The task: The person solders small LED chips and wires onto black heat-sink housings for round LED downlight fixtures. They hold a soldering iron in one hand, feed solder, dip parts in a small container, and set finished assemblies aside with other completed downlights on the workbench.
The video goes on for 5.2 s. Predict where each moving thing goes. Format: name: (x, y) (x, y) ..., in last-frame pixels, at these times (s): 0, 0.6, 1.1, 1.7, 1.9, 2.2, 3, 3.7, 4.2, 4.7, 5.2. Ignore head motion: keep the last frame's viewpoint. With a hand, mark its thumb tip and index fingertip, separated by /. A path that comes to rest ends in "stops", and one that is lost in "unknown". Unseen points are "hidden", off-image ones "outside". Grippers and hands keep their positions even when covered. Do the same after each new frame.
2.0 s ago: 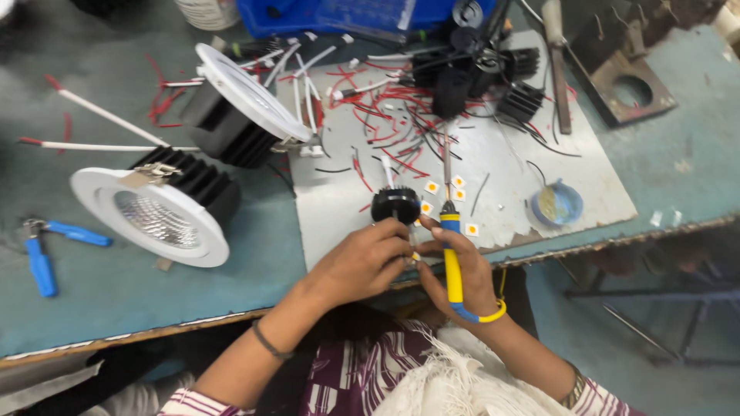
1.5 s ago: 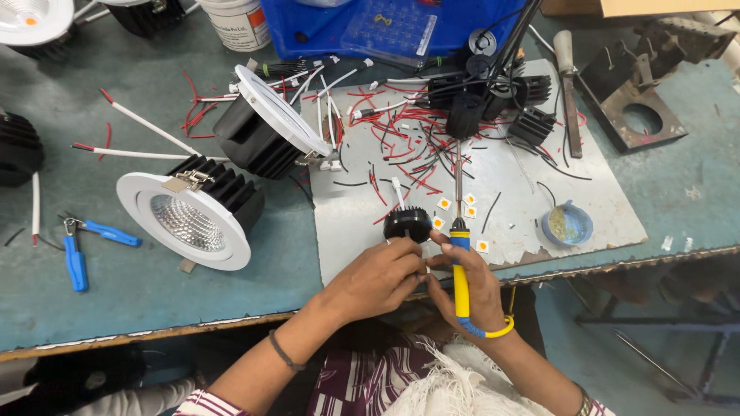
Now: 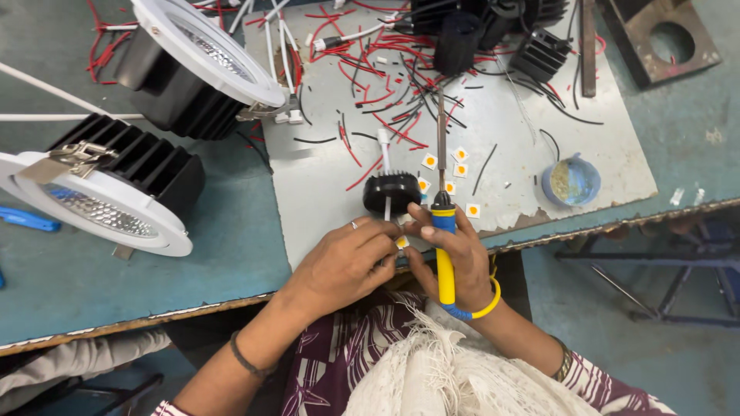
yellow and blue soldering iron: (443, 220) (438, 212) (434, 209) (628, 195) (625, 177) (533, 199) (494, 229) (494, 231) (624, 168) (651, 177) (608, 248)
small blue flux container: (571, 183) (571, 183) (571, 183) (571, 183) (567, 182) (481, 224) (438, 254) (438, 255) (544, 188) (565, 182) (565, 182)
round black heat sink with white cable: (391, 193) (379, 193) (377, 193) (364, 197) (363, 200) (373, 199) (386, 196) (385, 194) stops
left hand: (392, 263)/(392, 248) (391, 256)/(386, 247) (388, 256)/(381, 253) (382, 252)/(377, 249) (381, 249)/(377, 252) (390, 252)/(388, 247) (402, 251)/(394, 251) (404, 252)/(394, 249) (399, 251)/(393, 247) (395, 250)/(393, 245) (394, 251)/(386, 250)
right hand: (411, 247)/(425, 233) (405, 243)/(419, 222) (404, 239)/(417, 221) (527, 213)/(607, 196) (526, 204)/(611, 173) (460, 245)/(516, 212) (434, 271)/(475, 247) (436, 273)/(476, 247) (526, 206)/(606, 170) (588, 201)/(639, 183) (648, 281)/(655, 247)

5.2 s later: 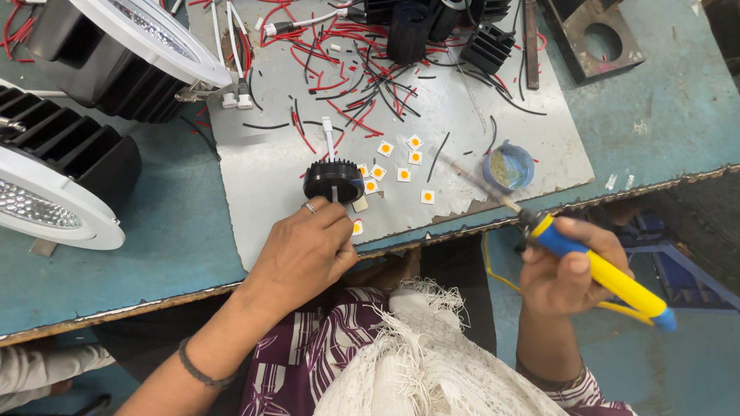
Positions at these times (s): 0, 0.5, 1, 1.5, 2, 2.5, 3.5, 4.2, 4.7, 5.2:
yellow and blue soldering iron: (549, 231) (460, 250) (449, 250) (458, 252) (449, 250) (440, 250) (436, 209) (396, 206) stops
left hand: (347, 241)/(338, 241) (346, 242)/(337, 241) (346, 243)/(336, 241) (347, 244)/(336, 241) (345, 244)/(335, 242) (343, 243)/(334, 242) (343, 242)/(337, 239) (344, 240)/(338, 235) (323, 251)/(338, 240) (337, 246)/(340, 234)
right hand: (583, 260)/(590, 229) (471, 255)/(473, 242) (459, 253)/(460, 242) (470, 255)/(469, 244) (459, 255)/(458, 242) (450, 253)/(449, 244) (431, 239)/(431, 223) (366, 230)/(385, 222) stops

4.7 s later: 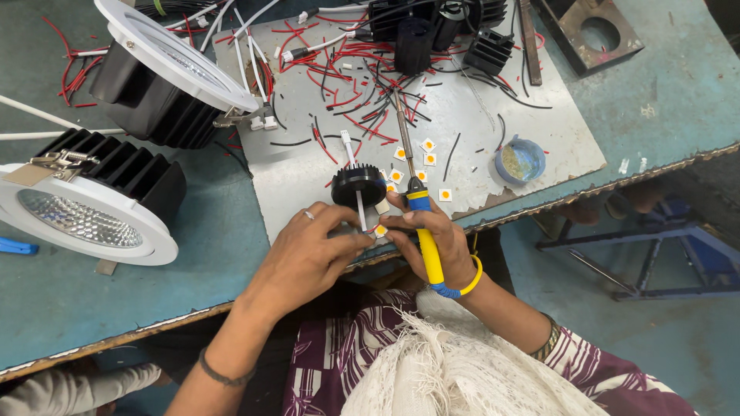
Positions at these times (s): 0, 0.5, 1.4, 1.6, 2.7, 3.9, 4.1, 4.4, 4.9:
yellow and blue soldering iron: (419, 203) (417, 203) (416, 205) (416, 209) (410, 208) (577, 142) (560, 148) (500, 187) (450, 213)
small blue flux container: (520, 162) (520, 162) (520, 162) (520, 162) (520, 162) (516, 161) (508, 167) (452, 210) (416, 244)
round black heat sink with white cable: (358, 186) (360, 182) (354, 195) (354, 196) (350, 201) (341, 203) (336, 207) (340, 205) (346, 203)
left hand: (354, 256)/(368, 243) (367, 249)/(369, 238) (374, 253)/(369, 248) (372, 251)/(369, 247) (367, 254)/(362, 259) (369, 251)/(364, 246) (368, 246)/(364, 240) (372, 251)/(367, 244) (377, 246)/(372, 240)
right hand: (389, 235)/(410, 217) (389, 232)/(409, 216) (387, 232)/(407, 217) (386, 236)/(404, 223) (379, 240)/(401, 221) (492, 176)/(565, 144) (479, 184)/(550, 151) (432, 233)/(489, 205) (404, 266)/(440, 231)

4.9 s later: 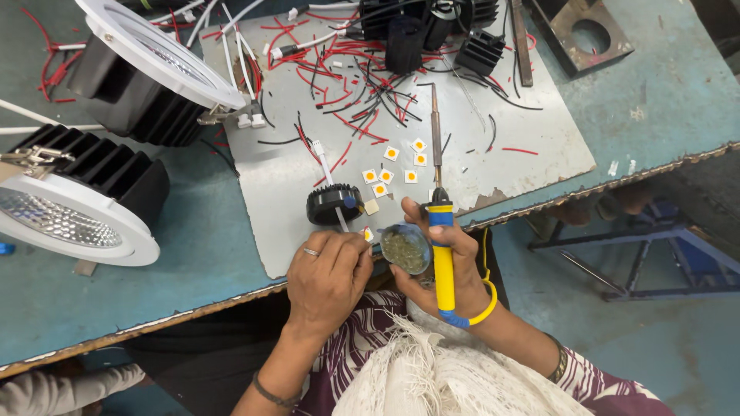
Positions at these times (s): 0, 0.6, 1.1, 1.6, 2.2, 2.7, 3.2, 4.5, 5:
yellow and blue soldering iron: (441, 216) (429, 218) (430, 221) (431, 223) (446, 216) (578, 156) (595, 159) (473, 257) (464, 257)
small blue flux container: (405, 248) (398, 250) (396, 253) (397, 255) (409, 248) (521, 183) (531, 176) stops
left hand: (367, 249)/(362, 243) (367, 249)/(364, 243) (367, 249)/(362, 241) (366, 248)/(362, 243) (362, 247)/(358, 248) (354, 252)/(351, 256) stops
right hand: (394, 269)/(430, 235) (390, 268)/(419, 237) (388, 271)/(419, 239) (389, 272)/(420, 241) (399, 267)/(437, 234) (499, 193)/(564, 169) (513, 190)/(585, 170) (488, 258)/(484, 246) (476, 259)/(473, 247)

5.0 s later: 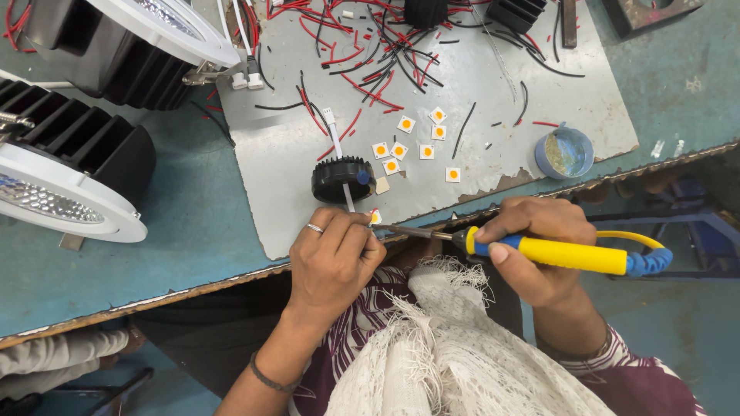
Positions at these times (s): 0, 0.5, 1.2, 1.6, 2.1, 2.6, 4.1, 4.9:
yellow and blue soldering iron: (480, 243) (483, 234) (602, 200) (574, 188) (556, 178) (562, 176) (572, 182) (484, 227)
round black heat sink with white cable: (343, 179) (340, 179) (330, 185) (320, 188) (323, 186) (330, 182) (334, 176) (346, 172)
white and yellow LED chip: (375, 217) (371, 218) (365, 221) (357, 222) (360, 221) (364, 221) (367, 215) (375, 213)
left hand: (363, 229)/(362, 235) (361, 229)/(359, 234) (360, 236)/(356, 237) (345, 247)/(348, 234) (348, 242)/(349, 232) (351, 241)/(350, 232) (358, 233)/(356, 227) (366, 230)/(361, 227)
right hand: (493, 247)/(490, 233) (494, 240)/(490, 226) (628, 200)/(618, 187) (592, 185)/(584, 176) (571, 174)/(563, 167) (581, 171)/(571, 164) (591, 172)/(579, 170) (498, 225)/(489, 214)

